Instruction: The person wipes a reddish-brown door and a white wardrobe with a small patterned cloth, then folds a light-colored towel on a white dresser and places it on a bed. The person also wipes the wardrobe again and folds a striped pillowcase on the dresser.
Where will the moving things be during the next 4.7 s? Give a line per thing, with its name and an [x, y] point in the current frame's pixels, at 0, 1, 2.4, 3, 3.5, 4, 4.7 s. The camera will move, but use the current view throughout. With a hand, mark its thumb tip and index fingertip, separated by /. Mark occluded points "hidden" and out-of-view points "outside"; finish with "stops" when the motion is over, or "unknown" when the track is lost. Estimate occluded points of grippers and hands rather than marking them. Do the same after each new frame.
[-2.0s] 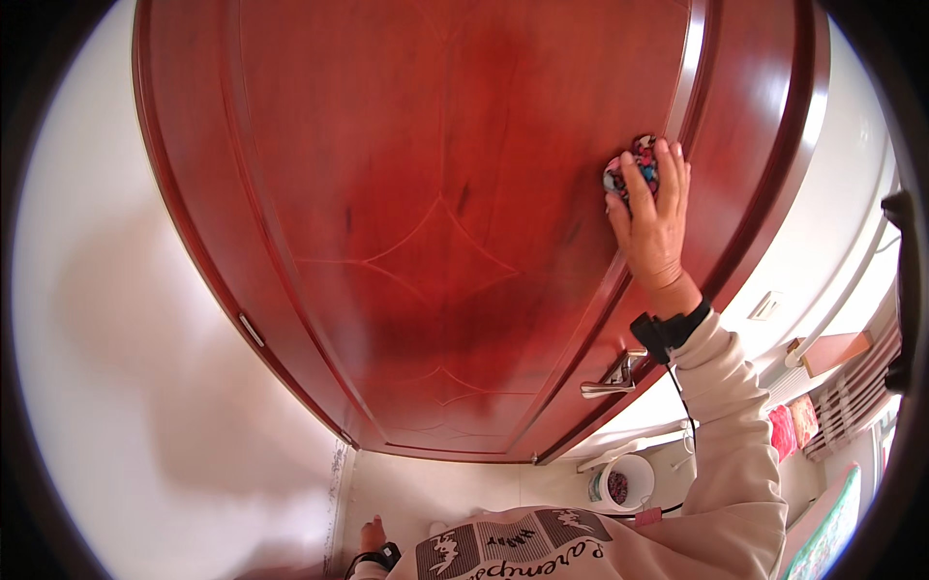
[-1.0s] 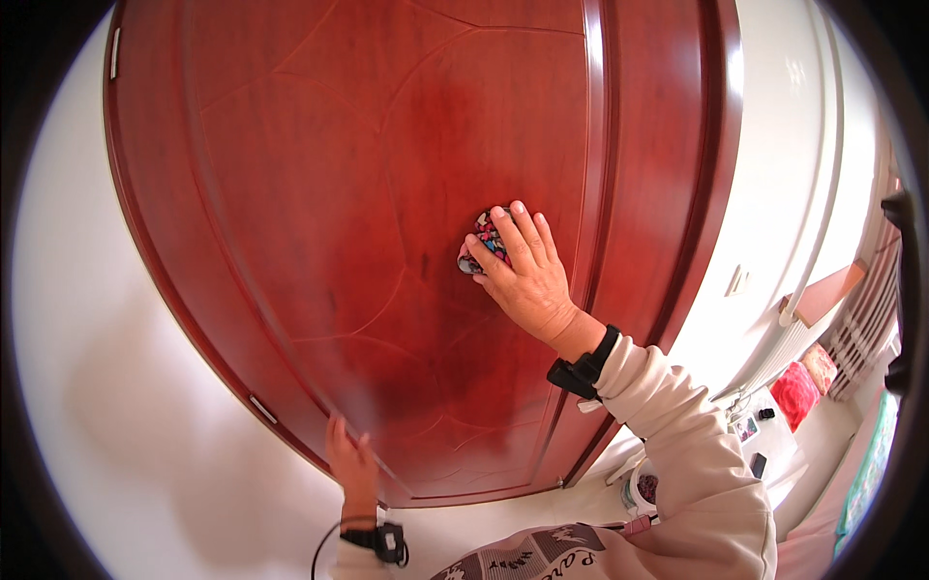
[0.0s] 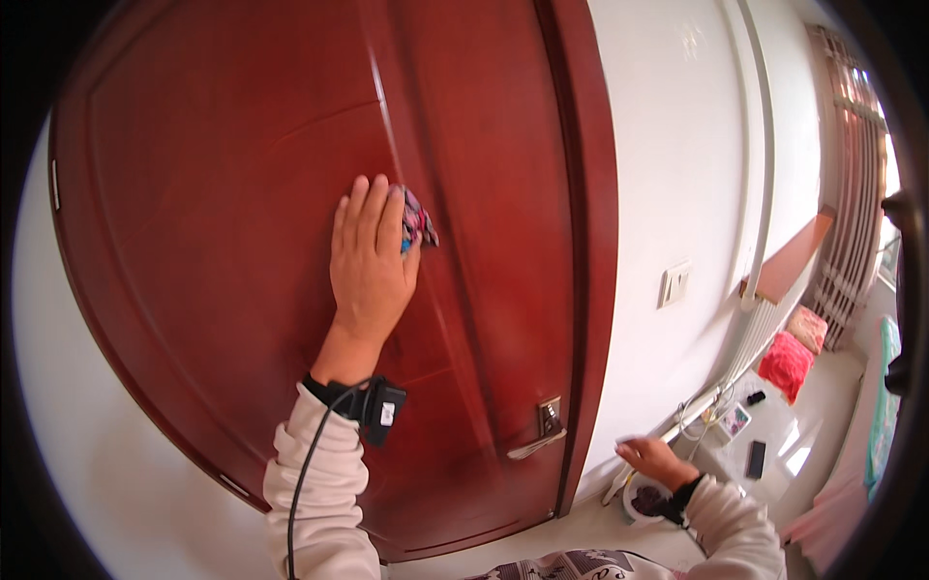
small patterned cloth: [406, 220] [554, 272] [592, 176] [593, 189] [594, 200] [585, 239] [573, 288]
left hand: [413, 235]/[402, 192] [560, 294]/[565, 282] [590, 200]/[599, 185] [595, 387]/[599, 381] [583, 210]/[595, 196] [559, 197]/[572, 180] [573, 294]/[576, 278]
right hand: [620, 451]/[620, 447] [659, 518]/[659, 511] [653, 527]/[656, 532] [659, 541]/[662, 547] [659, 562]/[661, 568] [668, 563]/[669, 569] [742, 530]/[742, 537]

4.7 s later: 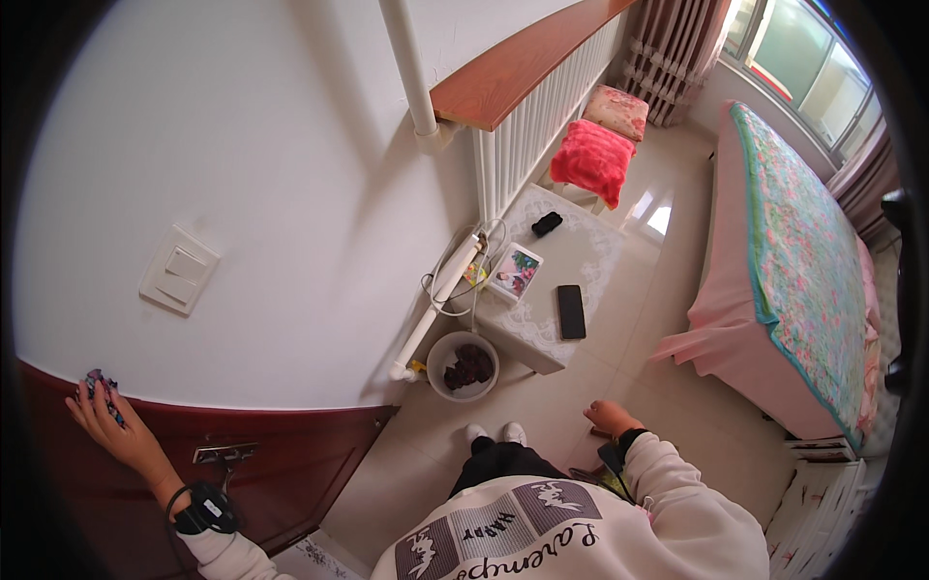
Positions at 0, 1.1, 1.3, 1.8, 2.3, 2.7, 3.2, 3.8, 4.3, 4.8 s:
small patterned cloth: [99, 394] [516, 471] [541, 493] [558, 493] [552, 493] [555, 499] [546, 484] [576, 352] [571, 281] [603, 291]
left hand: [106, 393]/[94, 381] [518, 462]/[512, 464] [544, 484]/[540, 486] [562, 488]/[558, 492] [555, 487]/[553, 489] [558, 493]/[555, 495] [550, 478]/[546, 478] [581, 350]/[573, 349] [583, 284]/[572, 274] [610, 298]/[605, 287]
right hand: [583, 412]/[590, 413] [550, 319]/[549, 322] [528, 294]/[527, 302] [519, 277]/[518, 285] [577, 321]/[595, 307] [566, 337]/[590, 303] [564, 346]/[573, 306] [580, 341]/[568, 321] [632, 296]/[626, 282] [654, 303]/[652, 300]

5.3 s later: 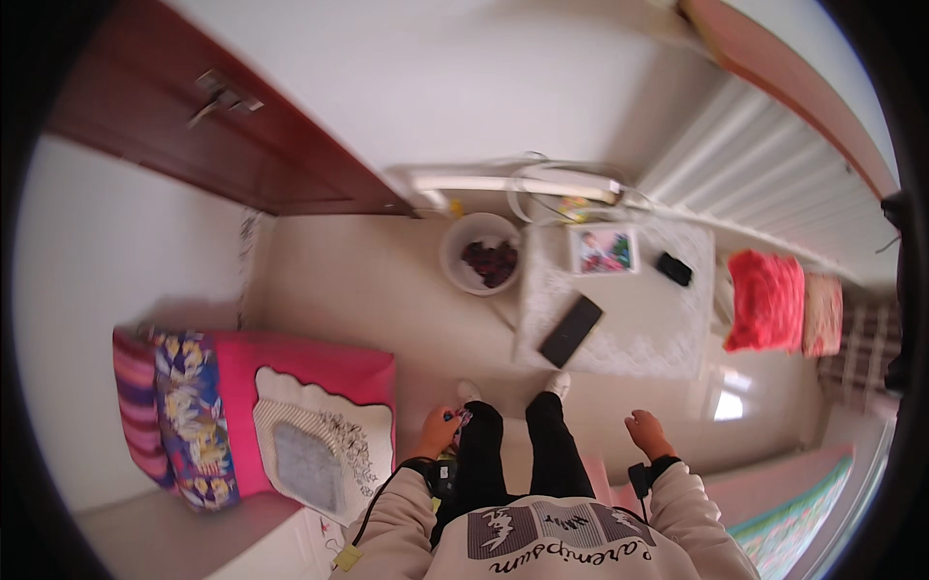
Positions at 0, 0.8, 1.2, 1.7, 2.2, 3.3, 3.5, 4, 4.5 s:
small patterned cloth: [456, 419] [486, 539] [533, 537] [542, 578] outside outside outside outside outside
left hand: [458, 420]/[455, 414] [485, 539]/[483, 533] [532, 539]/[530, 535] [543, 577]/[542, 576] outside outside outside outside outside
right hand: [626, 418]/[630, 413] [507, 338]/[516, 329] [443, 373]/[448, 360] [453, 438]/[455, 426] [414, 499]/[413, 484] [408, 548]/[408, 534] [414, 549]/[414, 534] [396, 538]/[397, 523] [322, 540]/[325, 529]

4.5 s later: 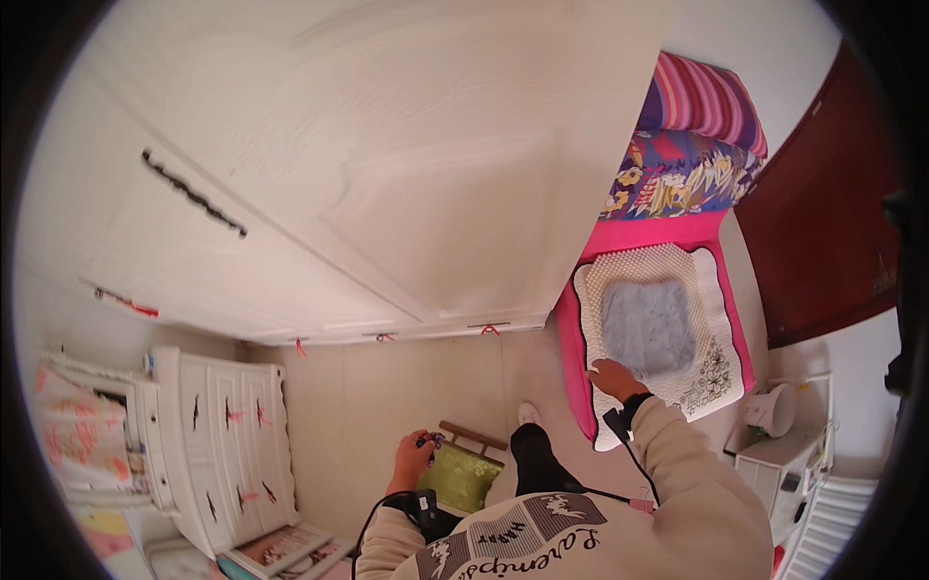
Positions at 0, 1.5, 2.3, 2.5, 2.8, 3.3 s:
small patterned cloth: [430, 442] [428, 357] [417, 353] [406, 350] [419, 346] [459, 296]
left hand: [432, 443]/[427, 433] [428, 359]/[429, 349] [417, 355]/[417, 345] [404, 348]/[407, 339] [382, 350]/[415, 347] [386, 342]/[399, 325]
right hand: [588, 374]/[593, 370] [516, 400]/[545, 375] [480, 370]/[489, 341] [438, 365]/[441, 337] [401, 397]/[394, 373] [459, 305]/[456, 296]

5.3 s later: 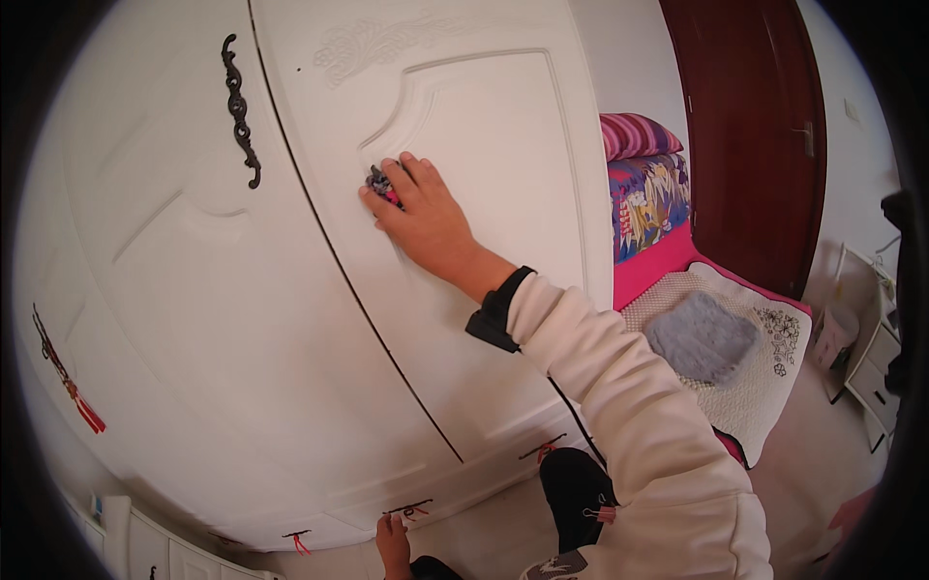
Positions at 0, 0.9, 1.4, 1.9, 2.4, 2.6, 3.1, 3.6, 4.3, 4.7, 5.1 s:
small patterned cloth: [385, 184] [374, 140] [507, 90] [550, 317] [458, 144] [438, 177] [487, 383] [463, 147] [520, 376] [490, 158] [521, 291]
left hand: [396, 517]/[391, 514] [409, 513]/[405, 512] [416, 513]/[412, 507] [418, 511]/[414, 511] [427, 508]/[416, 505] stops
right hand: [382, 220]/[371, 187] [366, 167]/[359, 134] [492, 108]/[495, 78] [533, 337]/[542, 306] [449, 168]/[452, 127] [436, 205]/[429, 163] [501, 395]/[479, 387] [456, 171]/[452, 132] [525, 387]/[514, 370] [488, 183]/[473, 156] [509, 317]/[511, 287]

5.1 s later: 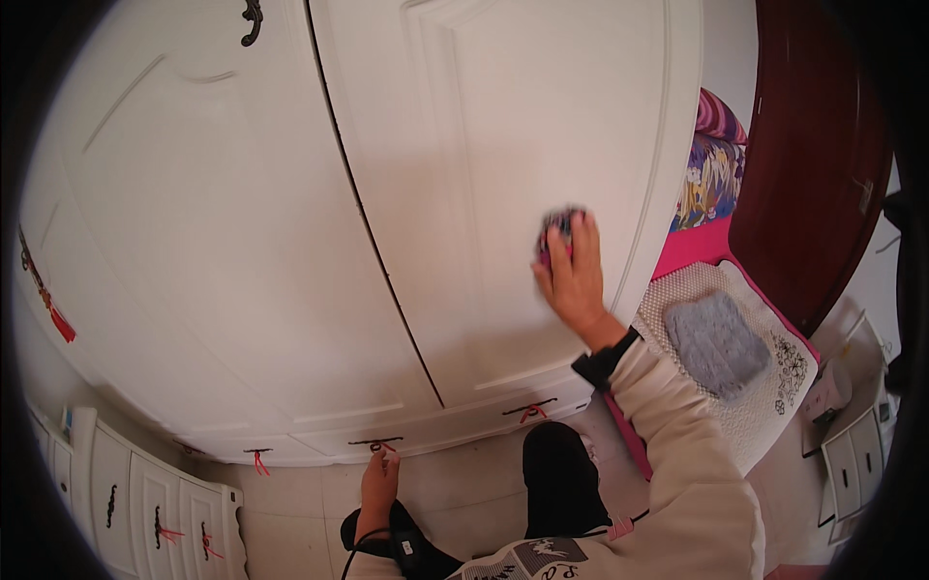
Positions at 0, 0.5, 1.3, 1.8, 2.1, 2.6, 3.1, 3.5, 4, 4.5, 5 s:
small patterned cloth: [560, 236] [567, 273] [593, 197] [568, 275] [612, 78] [622, 184] [597, 264] [614, 80] [626, 175] [619, 209] [674, 106]
left hand: [396, 458]/[384, 451] [393, 457]/[384, 452] [394, 456]/[386, 451] [395, 455]/[387, 452] [378, 428]/[387, 425] unknown
right hand: [538, 262]/[551, 229] [558, 290]/[560, 263] [576, 220]/[585, 185] [559, 293]/[561, 266] [596, 104]/[607, 61] [599, 198]/[620, 165] [578, 279]/[599, 248] [597, 104]/[607, 62] [606, 194]/[622, 160] [603, 226]/[617, 191] [653, 117]/[671, 86]

